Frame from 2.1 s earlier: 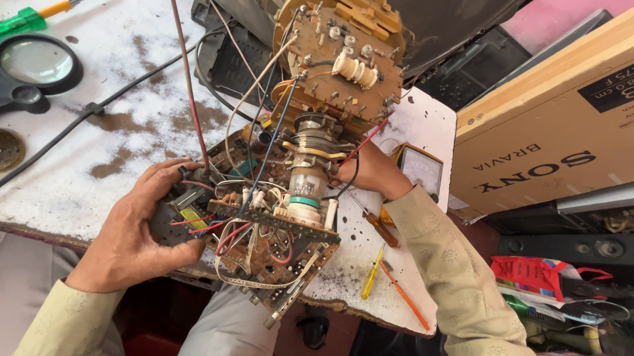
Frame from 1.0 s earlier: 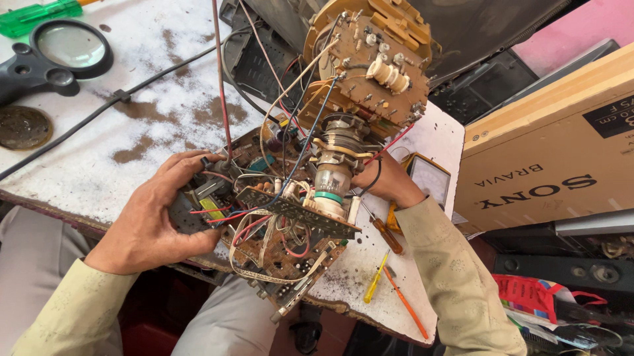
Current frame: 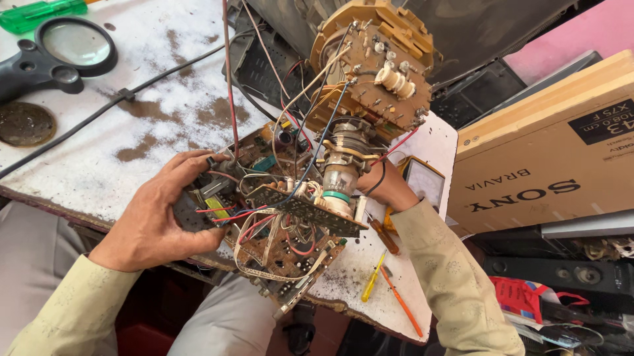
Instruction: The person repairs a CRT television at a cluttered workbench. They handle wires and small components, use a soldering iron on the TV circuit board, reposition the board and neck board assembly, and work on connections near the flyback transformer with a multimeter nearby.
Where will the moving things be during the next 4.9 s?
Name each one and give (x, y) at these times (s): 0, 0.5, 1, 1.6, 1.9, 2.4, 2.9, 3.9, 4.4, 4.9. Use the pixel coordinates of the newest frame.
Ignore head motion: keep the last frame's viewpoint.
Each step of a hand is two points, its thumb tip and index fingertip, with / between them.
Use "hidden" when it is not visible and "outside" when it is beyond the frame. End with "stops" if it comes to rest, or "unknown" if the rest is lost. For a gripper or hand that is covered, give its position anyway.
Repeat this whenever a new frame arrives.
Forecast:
right hand: (337, 177)/(337, 153) (332, 181)/(329, 150) (333, 187)/(327, 153) (327, 174)/(320, 146) (328, 174)/(324, 152) (331, 181)/(323, 153) (328, 182)/(321, 150) (335, 178)/(332, 174) (345, 176)/(339, 175) (341, 180)/(345, 182)

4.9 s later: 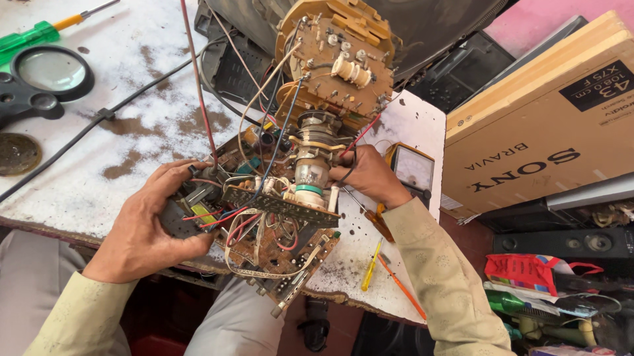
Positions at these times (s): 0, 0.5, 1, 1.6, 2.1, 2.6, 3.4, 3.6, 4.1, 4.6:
TV main circuit board: (252, 215) (251, 215) (251, 216) (253, 215) (252, 215) (253, 216) (258, 215) (260, 216) (254, 219) (236, 228)
left hand: (208, 236)/(199, 171) (207, 237)/(195, 172) (207, 237)/(197, 171) (207, 236)/(200, 170) (208, 236)/(199, 171) (207, 237)/(200, 171) (220, 243)/(204, 165) (223, 240)/(204, 167) (212, 239)/(199, 171) (190, 253)/(171, 179)
right hand: (331, 174)/(335, 176) (324, 175)/(327, 168) (319, 174)/(317, 153) (326, 175)/(323, 153) (320, 173)/(317, 149) (314, 168)/(310, 146) (348, 166)/(349, 166) (353, 185)/(357, 184) (336, 209)/(343, 186) (319, 218)/(318, 205)

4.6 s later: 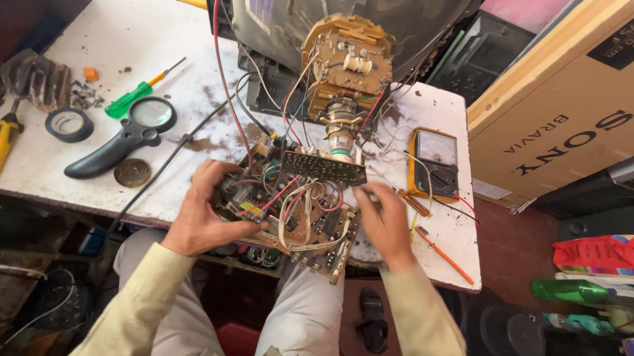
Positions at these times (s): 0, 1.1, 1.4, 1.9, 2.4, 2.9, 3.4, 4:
TV main circuit board: (289, 209) (283, 187) (284, 185) (285, 187) (286, 187) (306, 189) (305, 193) (293, 193)
thin red and black wire with connector: (293, 133) (293, 133) (300, 121) (300, 114) (296, 108) (275, 94) stops
left hand: (259, 228)/(239, 173) (270, 224)/(253, 171) (269, 226)/(253, 172) (271, 225)/(254, 172) (272, 225)/(253, 174) (249, 224)/(244, 175) (299, 151)/(278, 139) (235, 204)/(270, 160)
right hand: (355, 196)/(353, 186) (339, 137)/(342, 123) (315, 142)/(318, 130) (314, 135)/(314, 131) (315, 128)/(314, 125) (331, 139)/(335, 128) (350, 194)/(353, 191) (339, 267)/(358, 208)

